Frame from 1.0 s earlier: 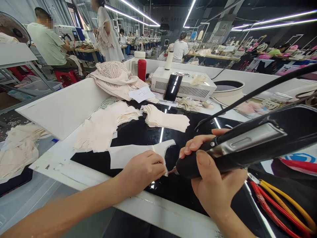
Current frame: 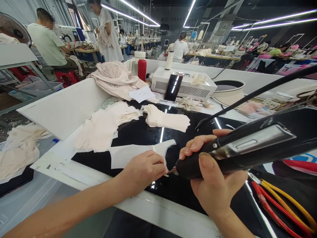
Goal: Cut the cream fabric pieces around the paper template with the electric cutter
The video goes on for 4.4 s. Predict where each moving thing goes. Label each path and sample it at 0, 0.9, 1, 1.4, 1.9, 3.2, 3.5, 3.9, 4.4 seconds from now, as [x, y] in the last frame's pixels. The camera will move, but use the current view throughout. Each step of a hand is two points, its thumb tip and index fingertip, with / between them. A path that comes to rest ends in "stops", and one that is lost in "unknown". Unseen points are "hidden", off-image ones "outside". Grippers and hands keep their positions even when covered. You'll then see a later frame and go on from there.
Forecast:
black electric cutter: [248, 145] [299, 151] [297, 143] [282, 141] [283, 141] [297, 148] [291, 147] [298, 150] [292, 147]
cream fabric piece: [140, 153] [148, 167] [149, 166] [141, 163] [134, 162] [135, 162] [135, 163] [139, 161] [139, 162]
left hand: [166, 170]/[164, 173] [159, 192]/[165, 195] [160, 190]/[165, 193] [181, 181]/[185, 179] [173, 176]/[181, 171] [174, 175]/[182, 171] [173, 169]/[182, 169] [171, 170]/[178, 174] [168, 170]/[175, 173]
right hand: [195, 150]/[215, 134] [233, 151]/[254, 129] [241, 139]/[259, 126] [231, 143]/[245, 129] [223, 141]/[241, 134] [242, 148]/[250, 134] [238, 147]/[246, 136] [233, 151]/[247, 136] [238, 147]/[248, 134]

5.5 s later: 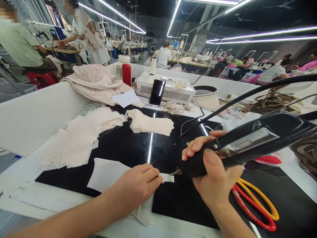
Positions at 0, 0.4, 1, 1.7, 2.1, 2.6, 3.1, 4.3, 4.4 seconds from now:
black electric cutter: [243, 145] [248, 150] [250, 151] [260, 167] [266, 183] [252, 182] [229, 151] [217, 145] [212, 141]
cream fabric piece: [123, 173] [123, 174] [122, 173] [129, 172] [133, 171] stops
left hand: [153, 178]/[162, 182] [153, 177]/[162, 181] [152, 178]/[162, 180] [132, 184]/[147, 188] [142, 184]/[150, 186] [165, 234]/[162, 187] [167, 237]/[162, 187] outside/[159, 195] outside/[159, 195]
right hand: [202, 145]/[212, 135] [205, 154]/[210, 139] [206, 154]/[216, 141] [206, 167]/[217, 150] [212, 178]/[223, 161] [212, 177]/[218, 158] [190, 153]/[199, 141] [178, 148]/[189, 136] [175, 148]/[186, 136]

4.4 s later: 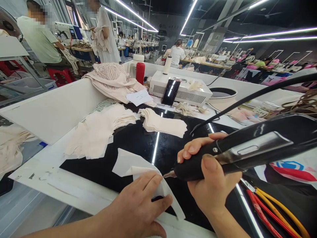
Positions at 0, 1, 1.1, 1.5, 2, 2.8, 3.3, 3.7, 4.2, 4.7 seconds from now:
black electric cutter: [248, 147] [246, 138] [255, 136] outside outside [307, 194] [288, 187] [264, 173] [253, 168] [253, 170]
cream fabric piece: [145, 171] [157, 176] [158, 174] [161, 174] [160, 176] [155, 172] stops
left hand: outside/[171, 195] [145, 182]/[157, 180] [139, 179]/[155, 178] [160, 194]/[159, 189] [178, 202]/[181, 202] [178, 198]/[180, 193] [175, 197]/[180, 193] [177, 202]/[179, 193] [179, 202]/[179, 193] [179, 214]/[177, 188]
right hand: [202, 151]/[212, 139] [205, 141]/[216, 131] [214, 139]/[226, 130] [276, 184]/[274, 160] [262, 187]/[267, 166] [264, 190]/[265, 167] [260, 181]/[265, 162] [243, 169]/[252, 154] [233, 159]/[245, 146] [231, 165]/[242, 150]

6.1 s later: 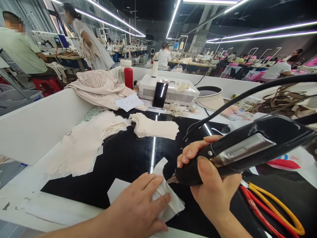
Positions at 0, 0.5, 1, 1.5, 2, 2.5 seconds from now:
black electric cutter: [240, 149] [249, 158] [250, 159] [248, 157] [232, 145] [222, 139]
cream fabric piece: [159, 193] [150, 204] [148, 203] [150, 206] stops
left hand: [171, 226]/[170, 194] [154, 176]/[167, 178] [146, 173]/[160, 181] [148, 180]/[159, 184] [150, 182]/[161, 184] [147, 178]/[162, 183]
right hand: [197, 154]/[206, 142] [201, 161]/[210, 147] [201, 162]/[210, 146] [204, 158]/[213, 143] [193, 149]/[204, 138] [188, 143]/[199, 132]

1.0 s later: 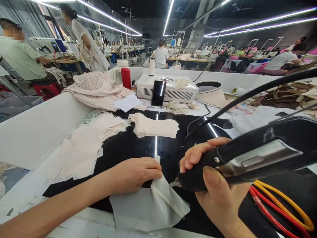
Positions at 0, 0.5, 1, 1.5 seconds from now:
black electric cutter: [253, 157] [250, 155] [233, 143] [222, 137]
left hand: [148, 174]/[163, 181] [150, 181]/[162, 185] [152, 183]/[164, 184] [149, 179]/[164, 183]
right hand: [201, 161]/[210, 144] [204, 158]/[213, 142] [192, 149]/[204, 136] [186, 142]/[199, 130]

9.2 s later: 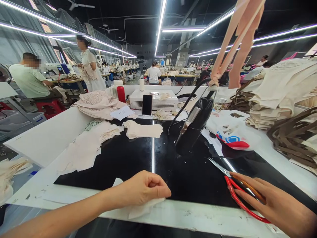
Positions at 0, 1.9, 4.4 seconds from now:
cream fabric piece: [141, 207] [128, 156] [88, 151]
left hand: [173, 191]/[168, 201] [124, 137]/[122, 140] [97, 128]/[97, 130]
right hand: [234, 185]/[228, 173] [136, 161]/[141, 167] unknown

